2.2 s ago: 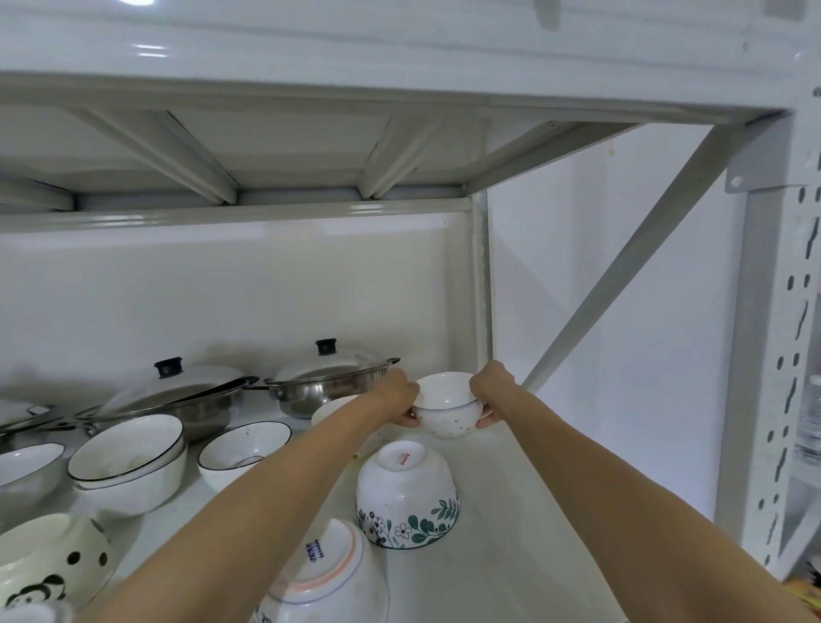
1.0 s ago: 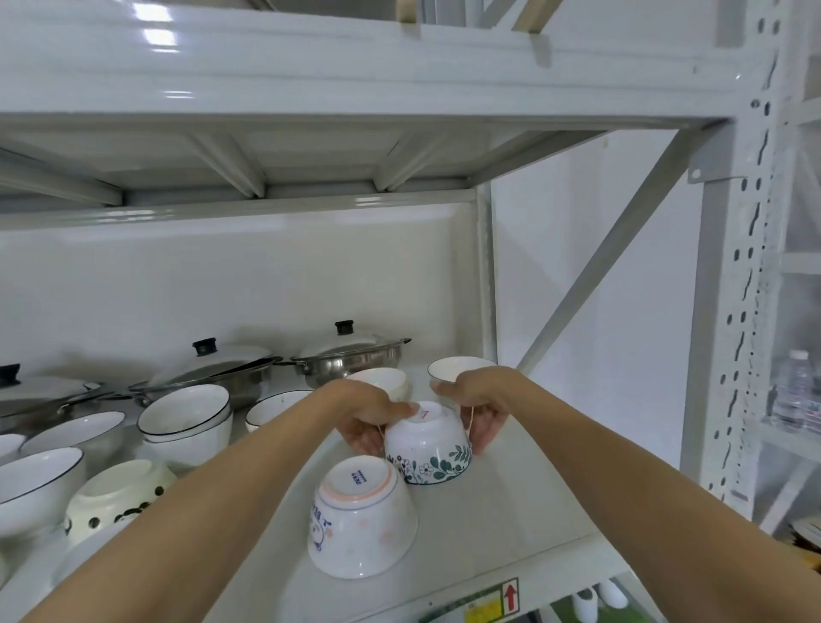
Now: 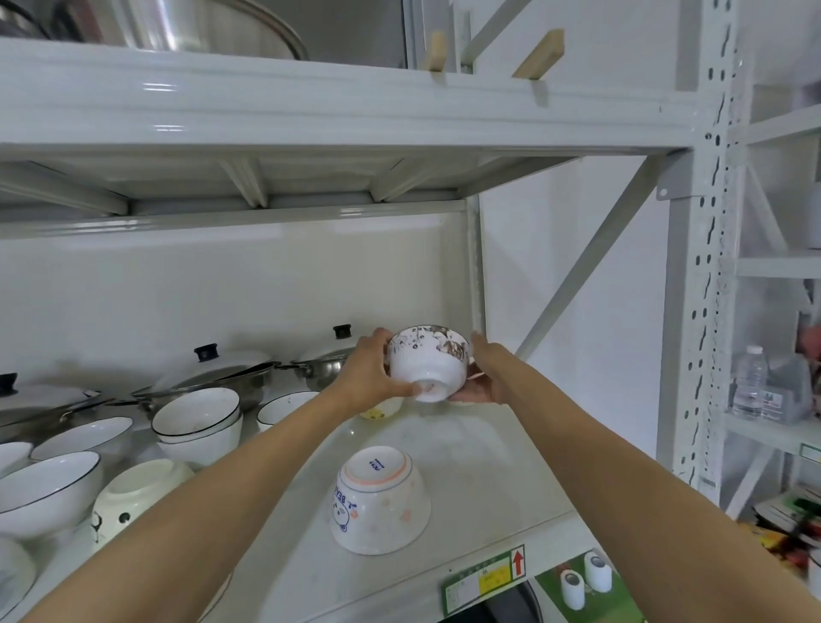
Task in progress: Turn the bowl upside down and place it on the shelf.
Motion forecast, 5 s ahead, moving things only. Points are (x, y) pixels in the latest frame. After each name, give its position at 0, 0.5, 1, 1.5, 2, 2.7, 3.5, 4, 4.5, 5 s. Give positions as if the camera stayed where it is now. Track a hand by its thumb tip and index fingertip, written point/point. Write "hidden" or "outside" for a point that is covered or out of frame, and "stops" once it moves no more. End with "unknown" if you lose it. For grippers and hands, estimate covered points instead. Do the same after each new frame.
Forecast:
white bowl with leaf and flower pattern: (427, 362) (430, 397) (451, 418) stops
white bowl with pink trim and blue cartoon: (380, 500) (380, 500) (380, 500) (380, 500) (382, 499) (339, 423) (368, 462) (361, 468) stops
white ribbed bowl with black rim: (133, 545) (133, 545) (133, 545) (133, 545) (133, 545) (133, 545) (133, 545) (133, 545) (133, 545) (186, 562)
left hand: (427, 390)/(398, 345) (385, 390)/(397, 393) (413, 413)/(409, 418) (383, 403)/(375, 417) (377, 445)/(349, 497) (339, 415)/(318, 397) (328, 453)/(331, 462) (318, 458)/(317, 469) (180, 477)/(175, 482) (129, 526)/(110, 585)
right hand: (470, 343)/(457, 366) (468, 384)/(463, 383) (490, 403)/(479, 400) (459, 367)/(455, 370) (372, 438)/(418, 465) (369, 365)/(368, 415) (415, 445)/(399, 459) (400, 434)/(395, 424) (247, 464)/(258, 462) (159, 510)/(210, 537)

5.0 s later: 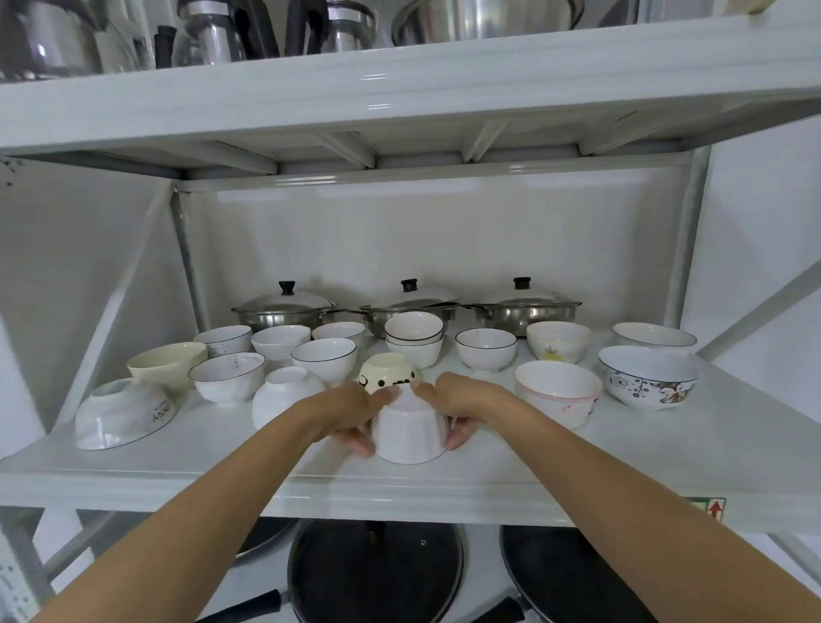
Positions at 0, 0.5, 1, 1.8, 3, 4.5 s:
white ribbed bowl with black rim: (409, 426) (410, 364) (428, 380) (444, 406) stops
cream panda bowl: (389, 372) (389, 372) (389, 372) (389, 372) (378, 337) (395, 371)
left hand: (398, 384)/(380, 419) (410, 353)/(398, 337) (413, 404)/(416, 357) (404, 392)/(406, 366) (379, 332)/(350, 324) (327, 357)/(335, 341)
right hand: (413, 380)/(437, 410) (453, 317)/(443, 350) (467, 383)/(463, 387) (461, 375)/(467, 371) (408, 302)/(399, 329) (397, 328)/(391, 335)

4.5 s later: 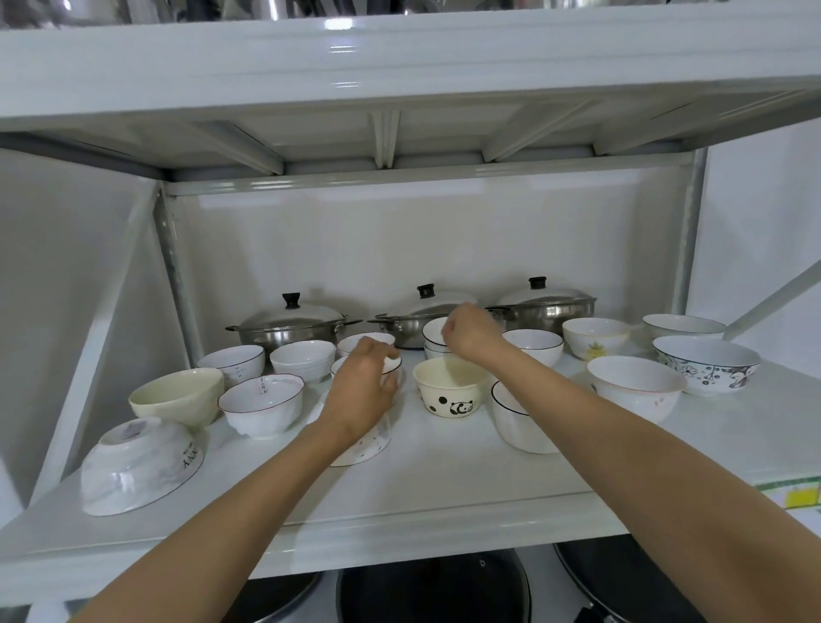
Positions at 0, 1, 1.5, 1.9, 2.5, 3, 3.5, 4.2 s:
white bowl with dark rim and gray flower print: (359, 437) (352, 428) (344, 384) (366, 416) (366, 426) (353, 419) stops
left hand: (391, 371)/(394, 352) (330, 391)/(315, 437) (348, 410)/(304, 366) (361, 440)/(331, 386) (332, 416)/(330, 402) (273, 392)/(273, 384) (92, 421)/(88, 441) (90, 412)/(86, 458)
right hand: (457, 333)/(455, 341) (367, 383)/(383, 415) (383, 328)/(377, 362) (393, 387)/(374, 383) (399, 403)/(385, 405) (324, 363)/(320, 368) (160, 415)/(181, 431) (136, 400)/(165, 435)

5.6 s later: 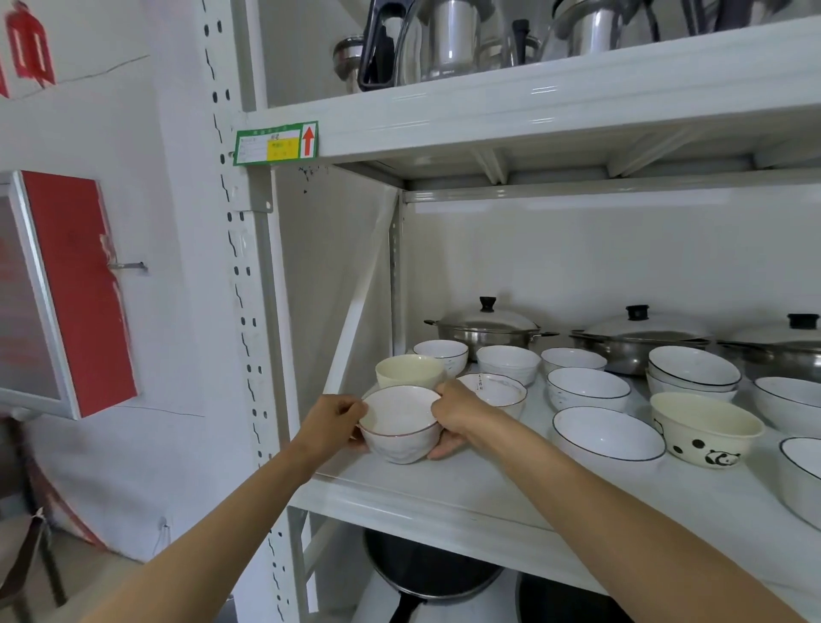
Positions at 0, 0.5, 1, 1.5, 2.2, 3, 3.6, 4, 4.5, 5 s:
marbled white bowl with brown rim: (400, 424) (399, 423) (396, 385) (423, 317) (437, 330) (437, 339) stops
plain pale yellow bowl: (410, 371) (410, 371) (410, 371) (410, 371) (410, 371) (410, 371) (408, 379) (416, 338) (437, 314) (439, 328)
left hand: (359, 406)/(369, 421) (360, 404)/(374, 418) (358, 364)/(366, 378) (398, 313)/(397, 312) (411, 329)/(417, 334) (415, 323)/(407, 339) (372, 365)/(381, 373) (383, 324)/(386, 331) (408, 313)/(412, 316) (409, 326)/(413, 330)
right hand: (444, 412)/(425, 404) (447, 408)/(435, 415) (443, 367)/(438, 373) (458, 312)/(454, 319) (469, 332)/(466, 332) (466, 331)/(467, 330) (444, 368)/(444, 368) (455, 322)/(447, 328) (473, 308)/(465, 310) (473, 325)/(469, 326)

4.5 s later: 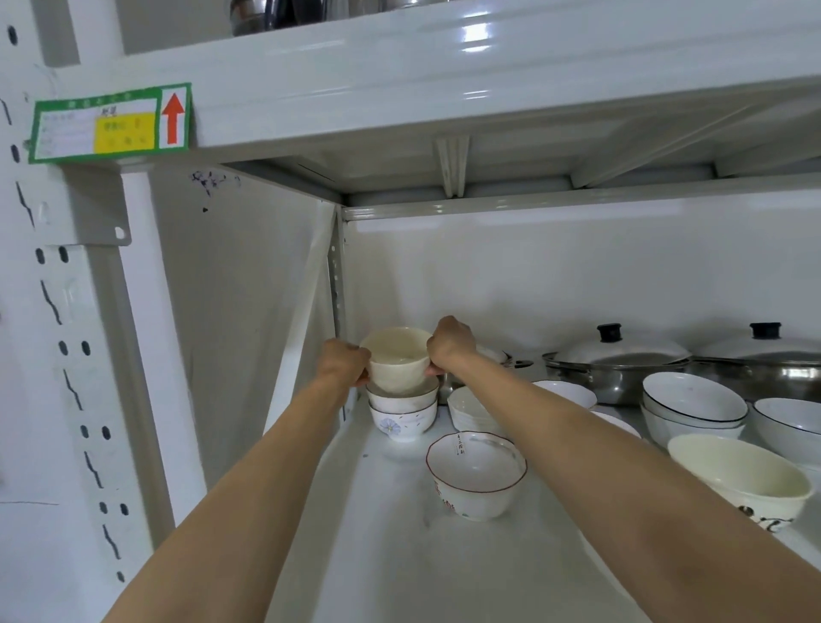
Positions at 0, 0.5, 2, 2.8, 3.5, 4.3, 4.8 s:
white bowl with red scalloped rim: (476, 474) (476, 474) (482, 468) (499, 375) (496, 395) (503, 403) (516, 410)
small white bowl with dark rim: (618, 425) (618, 425) (618, 425) (618, 425) (618, 425) (618, 425) (616, 446)
left hand: (361, 360)/(367, 365) (363, 376)/(369, 380) (449, 462)/(439, 468) (466, 386)/(470, 391) (464, 402)/(460, 408) (464, 395)/(448, 398) (567, 420)/(543, 447)
right hand: (442, 347)/(433, 351) (442, 367)/(438, 370) (523, 451)/(521, 452) (528, 371)/(521, 370) (523, 394)/(517, 389) (521, 388)/(522, 391) (593, 403)/(616, 413)

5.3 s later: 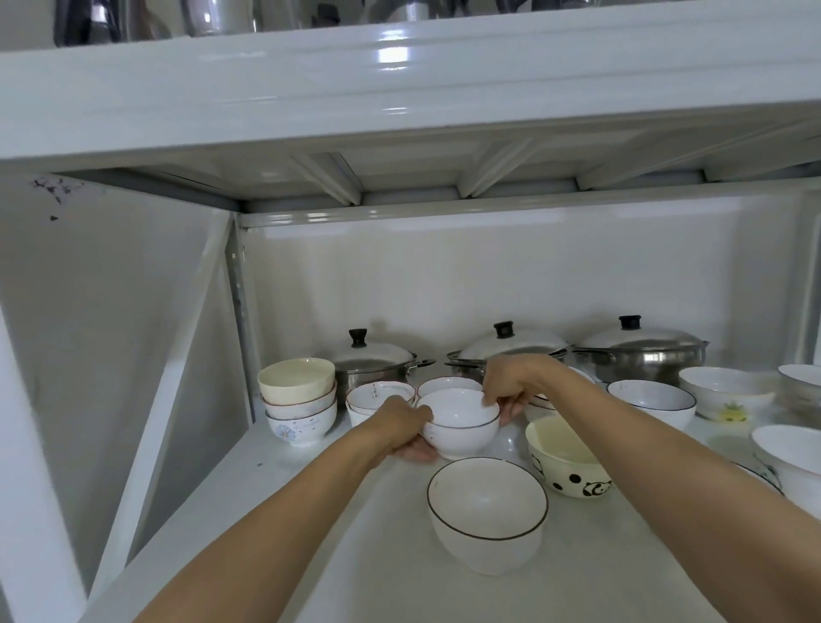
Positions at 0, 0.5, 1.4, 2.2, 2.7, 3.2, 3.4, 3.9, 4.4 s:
white bowl with dark rim and gray flower print: (488, 514) (488, 514) (488, 514) (485, 512) (475, 482) (463, 371) (459, 359) (450, 366) (451, 383)
small white bowl with dark rim: (459, 421) (395, 363) (381, 386) stops
left hand: (425, 416)/(427, 429) (371, 357)/(377, 372) (355, 382)/(356, 403) (461, 471)/(450, 513) (438, 480)/(448, 495) (446, 363)/(445, 377) (442, 367)/(442, 375) (439, 369)/(421, 373) (442, 386)/(429, 396)
right hand: (488, 403)/(488, 405) (437, 353)/(428, 362) (420, 385)/(414, 387) (486, 460)/(490, 458) (504, 452)/(498, 462) (504, 355)/(497, 366) (494, 357)/(490, 360) (482, 360)/(480, 366) (488, 373)/(485, 376)

